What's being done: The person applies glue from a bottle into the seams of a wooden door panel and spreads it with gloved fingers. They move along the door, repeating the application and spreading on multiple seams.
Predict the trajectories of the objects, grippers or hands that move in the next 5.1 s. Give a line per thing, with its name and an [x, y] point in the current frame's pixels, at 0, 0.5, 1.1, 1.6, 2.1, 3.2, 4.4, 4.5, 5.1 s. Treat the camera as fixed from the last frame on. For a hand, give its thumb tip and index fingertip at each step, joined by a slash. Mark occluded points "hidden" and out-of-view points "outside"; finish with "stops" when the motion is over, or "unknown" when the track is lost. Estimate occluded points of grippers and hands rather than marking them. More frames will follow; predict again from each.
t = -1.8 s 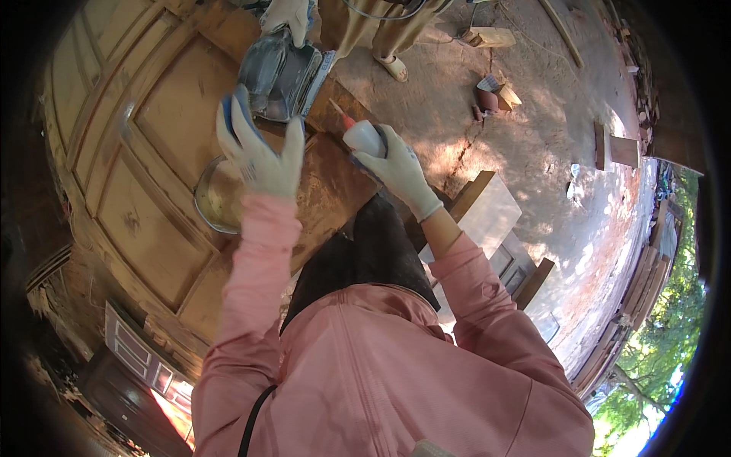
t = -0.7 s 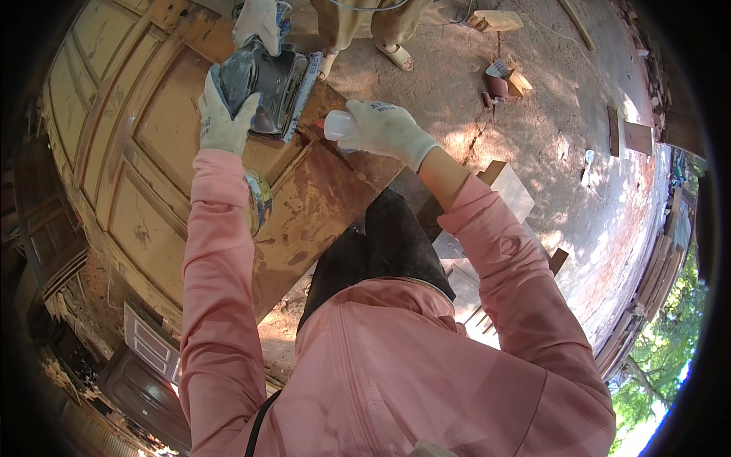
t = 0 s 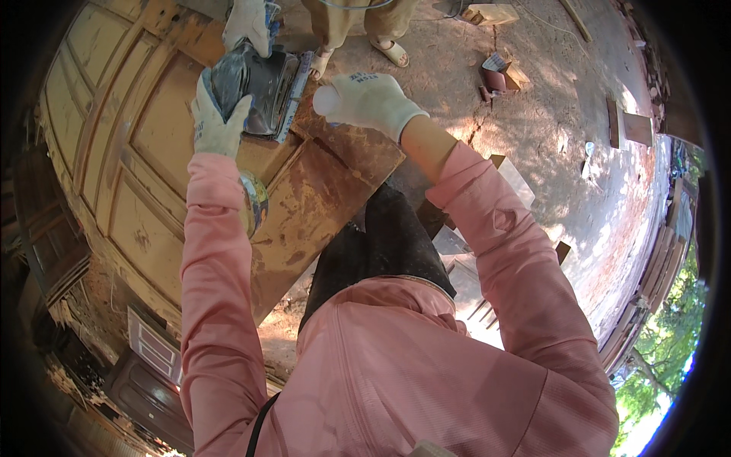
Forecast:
white glue bottle with red nozzle: [326, 101] [328, 79] [380, 144] [402, 163] [432, 168] [416, 131] outside outside outside
dark electric sander: [257, 89] [258, 88] [271, 88] [271, 89] [274, 82] [274, 82] hidden hidden hidden
left hand: [247, 97]/[203, 72] [247, 97]/[202, 71] [274, 104]/[226, 74] [279, 96]/[235, 72] [263, 126]/[206, 109] [272, 202]/[241, 185] [288, 60]/[247, 87] [270, 48]/[232, 76] [224, 2]/[194, 30]
right hand: [335, 109]/[335, 99] [337, 90]/[333, 85] [370, 161]/[388, 132] [388, 180]/[412, 154] [417, 183]/[438, 155] [404, 151]/[422, 115] outside outside outside

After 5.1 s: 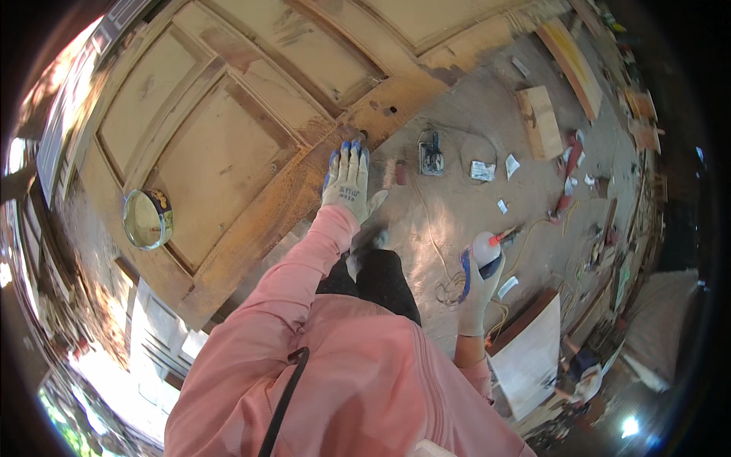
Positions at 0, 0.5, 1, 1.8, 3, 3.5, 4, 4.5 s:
white glue bottle with red nozzle: [485, 250] [477, 150] [450, 122] [381, 119] [333, 110] [332, 112] [341, 106] [350, 100]
left hand: [379, 183]/[356, 143] [369, 164]/[335, 133] [383, 140]/[335, 127] [298, 199]/[253, 212] unknown
right hand: [466, 255]/[489, 241] [467, 167]/[475, 142] [445, 139]/[448, 114] [389, 135]/[372, 102] [350, 106]/[318, 100] [349, 107]/[318, 101] [357, 102]/[328, 95] [366, 95]/[337, 88]

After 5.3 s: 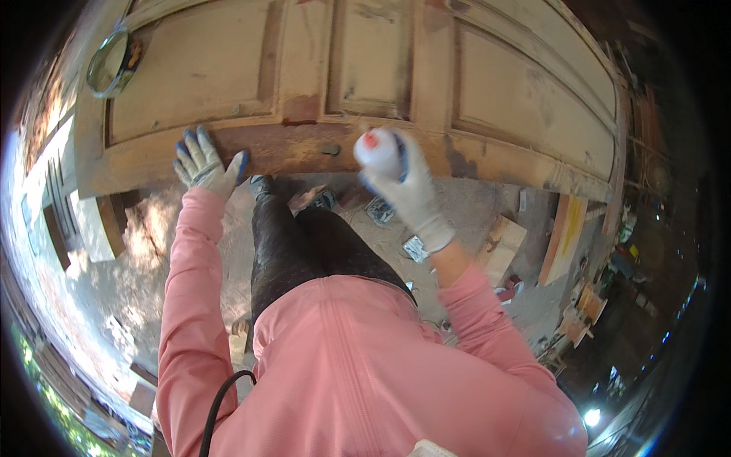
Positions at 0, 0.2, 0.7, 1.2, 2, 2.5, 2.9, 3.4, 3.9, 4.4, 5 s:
white glue bottle with red nozzle: [378, 152] [372, 199] [467, 241] [464, 254] [480, 212] [501, 180] [496, 156] [467, 137] [460, 135] [456, 134] [464, 138]
left hand: [240, 156]/[197, 129] [235, 157]/[196, 131] [432, 195]/[444, 153] [430, 199]/[432, 149] [421, 199]/[418, 146] [464, 181]/[446, 131] [448, 206]/[439, 164] [402, 178]/[372, 138] unknown
right hand: [367, 175]/[385, 135] [361, 218]/[382, 180] [451, 246]/[474, 235] [448, 256]/[472, 245] [464, 219]/[486, 207] [487, 190]/[507, 171] [486, 169]/[502, 141] [470, 152]/[470, 118] [467, 146]/[464, 121] [465, 148]/[458, 120] [471, 148]/[467, 124]

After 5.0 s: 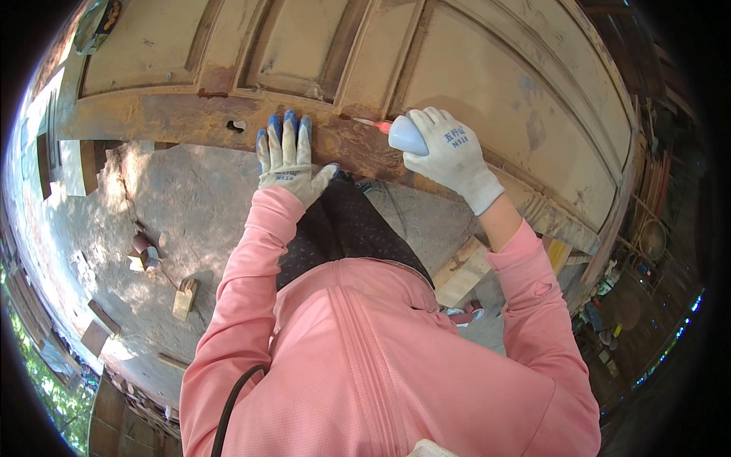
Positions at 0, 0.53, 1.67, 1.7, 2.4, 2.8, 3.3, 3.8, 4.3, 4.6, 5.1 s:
white glue bottle with red nozzle: [407, 135] [419, 143] [440, 200] [444, 201] [467, 176] [469, 160] [416, 121] [280, 97] [125, 75] [150, 79] [110, 140]
round metal tin of sawdust: [97, 26] [97, 26] [97, 26] [97, 26] [97, 26] [97, 26] [97, 26] [106, 24] [133, 58] [123, 84] [80, 170]
right hand: [414, 149]/[414, 119] [424, 160]/[429, 125] [423, 206]/[453, 192] [427, 208]/[457, 195] [446, 178]/[469, 165] [446, 160]/[479, 148] [391, 117]/[436, 111] [251, 108]/[293, 80] [116, 98]/[135, 42] [146, 100]/[156, 49] [198, 124]/[202, 83]

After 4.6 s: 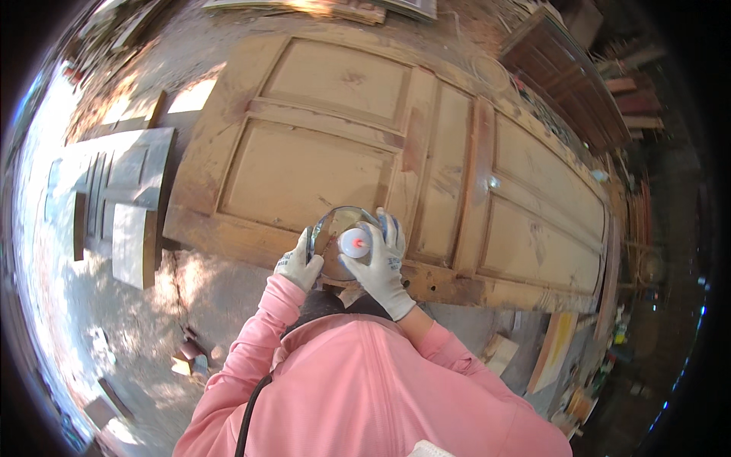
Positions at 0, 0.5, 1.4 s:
white glue bottle with red nozzle: [355, 243] [269, 271] [149, 280]
round metal tin of sawdust: [343, 243] [275, 296] [141, 286]
left hand: [316, 257]/[305, 228] [269, 313]/[254, 297] [162, 300]/[158, 299]
right hand: [345, 256]/[364, 223] [382, 280]/[387, 254] [261, 305]/[264, 302]

